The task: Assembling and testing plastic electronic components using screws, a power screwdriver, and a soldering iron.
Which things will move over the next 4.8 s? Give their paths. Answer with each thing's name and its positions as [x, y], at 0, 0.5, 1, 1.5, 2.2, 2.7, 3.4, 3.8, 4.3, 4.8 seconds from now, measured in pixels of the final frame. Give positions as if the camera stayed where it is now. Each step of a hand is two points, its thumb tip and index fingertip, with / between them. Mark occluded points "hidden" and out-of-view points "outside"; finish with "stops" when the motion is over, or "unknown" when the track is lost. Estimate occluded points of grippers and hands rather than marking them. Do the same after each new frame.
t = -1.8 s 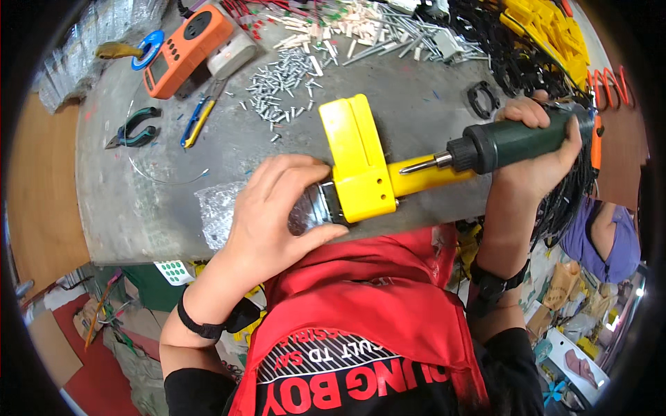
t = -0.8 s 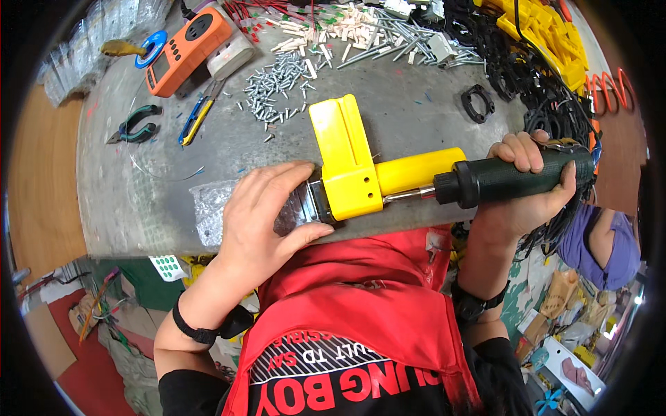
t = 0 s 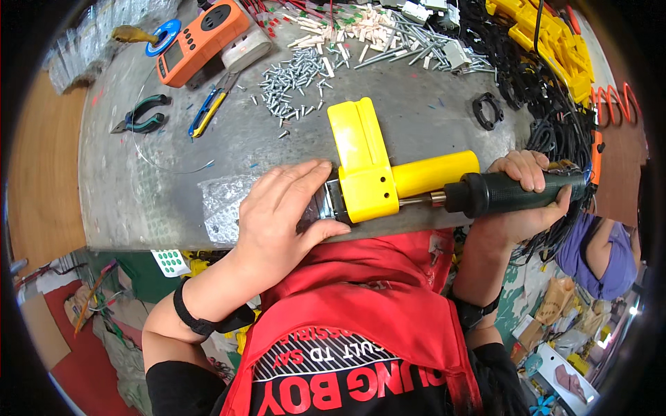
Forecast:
yellow plastic housing with bubble-wrapped metal plate: [366, 191] [368, 192] [361, 195] [360, 198] [361, 198] [356, 204] [357, 206] [348, 210] [328, 202] [317, 193]
dark green electric screwdriver: [507, 191] [503, 193] [525, 186] [520, 151] [511, 148] [487, 150] [480, 156] [494, 127] [588, 135] [582, 134]
left hand: [341, 231]/[326, 169] [341, 235]/[329, 168] [339, 245]/[320, 166] [335, 195]/[323, 161] [354, 202]/[336, 149] [331, 245]/[314, 181] [333, 249]/[314, 189] [328, 248]/[309, 189] [313, 234]/[298, 180] [301, 226]/[289, 176]
right hand: [570, 192]/[548, 165] [569, 196]/[548, 173] [586, 186]/[559, 151] [574, 155]/[546, 120] [571, 156]/[545, 127] [559, 147]/[533, 123] [574, 165]/[546, 138] [574, 159]/[543, 139] [591, 118]/[541, 92] [580, 140]/[589, 128]

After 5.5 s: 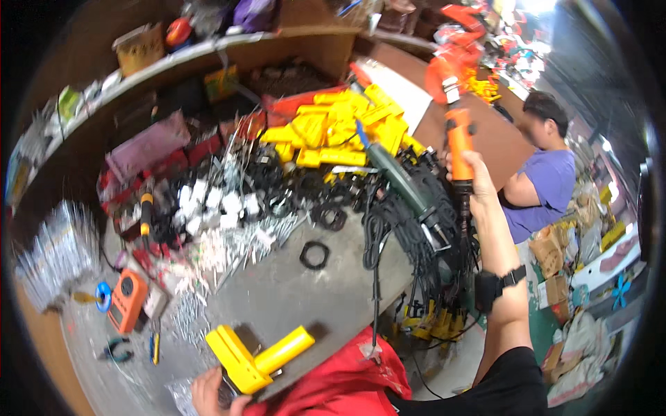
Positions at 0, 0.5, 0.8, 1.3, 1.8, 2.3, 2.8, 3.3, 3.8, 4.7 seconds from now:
yellow plastic housing with bubble-wrapped metal plate: [248, 372] [260, 363] [258, 370] [258, 374] [271, 363] [267, 360] [250, 372] [260, 363] [243, 366] [264, 356]
orange pneumatic screwdriver: [460, 146] [326, 279] [315, 294] [310, 295] [324, 293] [320, 293] [461, 163] [447, 156] [433, 167] [433, 167]
left hand: [248, 395]/[219, 371] [261, 389]/[228, 361] [261, 393]/[225, 364] [260, 395]/[225, 365] [264, 390]/[230, 361] [262, 390]/[227, 362] [252, 395]/[220, 367] [255, 391]/[227, 360] [207, 393]/[193, 360] [251, 385]/[223, 350]
right hand: [459, 155]/[447, 144] [354, 236]/[327, 238] [339, 259]/[319, 257] [336, 262]/[309, 259] [353, 259]/[330, 267] [347, 260]/[324, 268] [452, 147]/[443, 151] [455, 163]/[455, 151] [283, 336]/[278, 325] [169, 259]/[168, 247]

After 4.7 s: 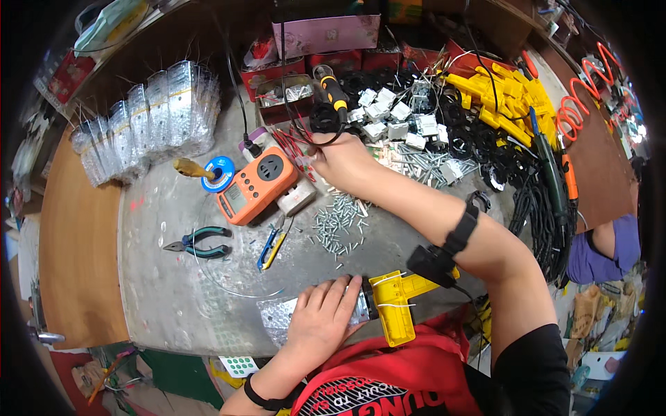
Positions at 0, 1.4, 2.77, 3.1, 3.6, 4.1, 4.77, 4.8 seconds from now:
indicator LED with red and black wires: [310, 156] [354, 263] [393, 289] [413, 287] stops
second indicator LED with red and black wires: [310, 156] [394, 255] [410, 295] [471, 231] [443, 256] [402, 285] [403, 268] [403, 268]
left hand: [360, 323]/[357, 279] [373, 273]/[378, 264] [390, 313]/[378, 276] [373, 319]/[362, 274] [353, 304]/[350, 274] [377, 323]/[373, 271] [375, 321]/[385, 275] [375, 322]/[386, 275]
right hand: [313, 161]/[315, 148] [386, 294]/[384, 286] [403, 296]/[403, 291] [441, 245]/[448, 247] [430, 275]/[426, 269] [403, 285]/[402, 280] [438, 251]/[435, 235] [443, 251]/[441, 232]

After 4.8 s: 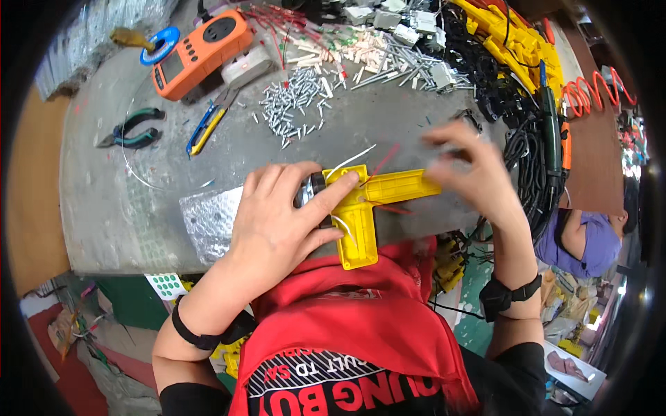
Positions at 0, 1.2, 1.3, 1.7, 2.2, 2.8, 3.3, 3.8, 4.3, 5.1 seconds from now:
yellow plastic housing with bubble-wrapped metal plate: [354, 198] [331, 243] [335, 243] [335, 196] stops
indicator LED with red and black wires: [385, 207] [385, 207] [385, 207] [385, 207] [385, 207] [325, 183] [329, 191] [362, 193] [352, 203] [352, 203]
second indicator LED with red and black wires: [377, 170] hidden hidden [320, 157] [329, 167] [322, 177] [329, 180] [346, 175] [369, 170] [330, 158]
left hand: [329, 238]/[351, 174] [319, 260]/[350, 210] [320, 261]/[353, 213] [333, 165]/[345, 153] [316, 167]/[324, 151] [303, 168]/[311, 169] [302, 181]/[306, 179] [314, 156]/[319, 115] [347, 180]/[350, 168] [316, 164]/[314, 161]
right hand: [428, 163]/[428, 139] [348, 259]/[363, 241] [340, 262]/[364, 238] [344, 203]/[352, 185] [350, 179]/[354, 171] [347, 197]/[347, 185] [356, 204]/[358, 189] [359, 176]/[350, 160] [386, 176]/[383, 167] [358, 175]/[354, 166]

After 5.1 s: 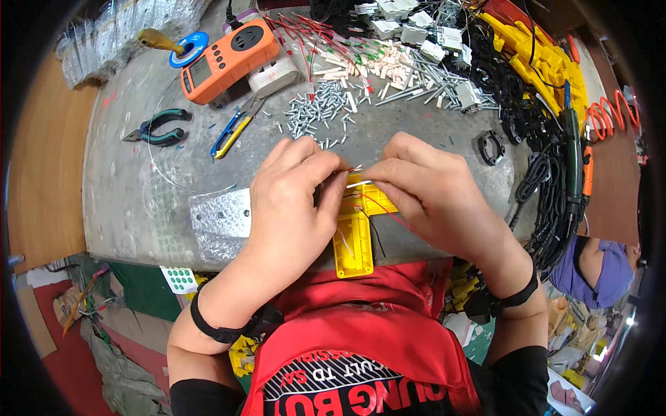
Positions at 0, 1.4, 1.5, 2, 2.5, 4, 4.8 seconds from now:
indicator LED with red and black wires: [373, 205] [373, 205] [373, 205] [373, 205] [396, 226] [368, 215] [371, 216]
second indicator LED with red and black wires: [352, 172] [361, 182] [362, 182] [362, 182] [347, 164] stops
left hand: [337, 177]/[336, 174] [346, 191]/[344, 183] [346, 192]/[345, 185] [349, 189]/[350, 182] [369, 236]/[395, 220] [348, 219]/[351, 210] [350, 225]/[352, 217]
right hand: [378, 191]/[374, 182] [370, 186]/[369, 185] [369, 190]/[375, 176] [373, 186]/[386, 175] [405, 201]/[411, 206] [387, 225]/[384, 213] [389, 214]/[388, 201]

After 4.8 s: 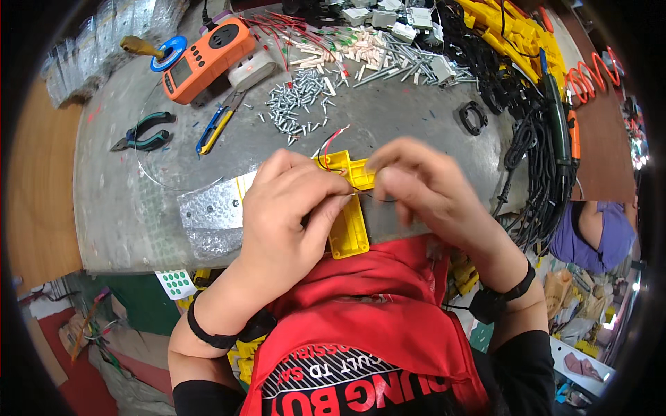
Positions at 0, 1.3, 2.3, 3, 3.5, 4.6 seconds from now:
bundled black power cord: [518, 149] [518, 149] [549, 119] [505, 129] [501, 114] [506, 122]
small white insulating sleeves: hidden hidden hidden hidden [303, 56] [369, 143]
left hand: [339, 201]/[339, 191] [324, 189]/[324, 182] [447, 284]/[447, 197] [388, 267]/[397, 248] [294, 61]/[292, 56] [381, 154]/[361, 139]
right hand: [377, 185]/[375, 175] [349, 194]/[360, 186] [543, 130]/[555, 107] [421, 250]/[415, 225] [401, 168]/[399, 162] [413, 189]/[401, 213]

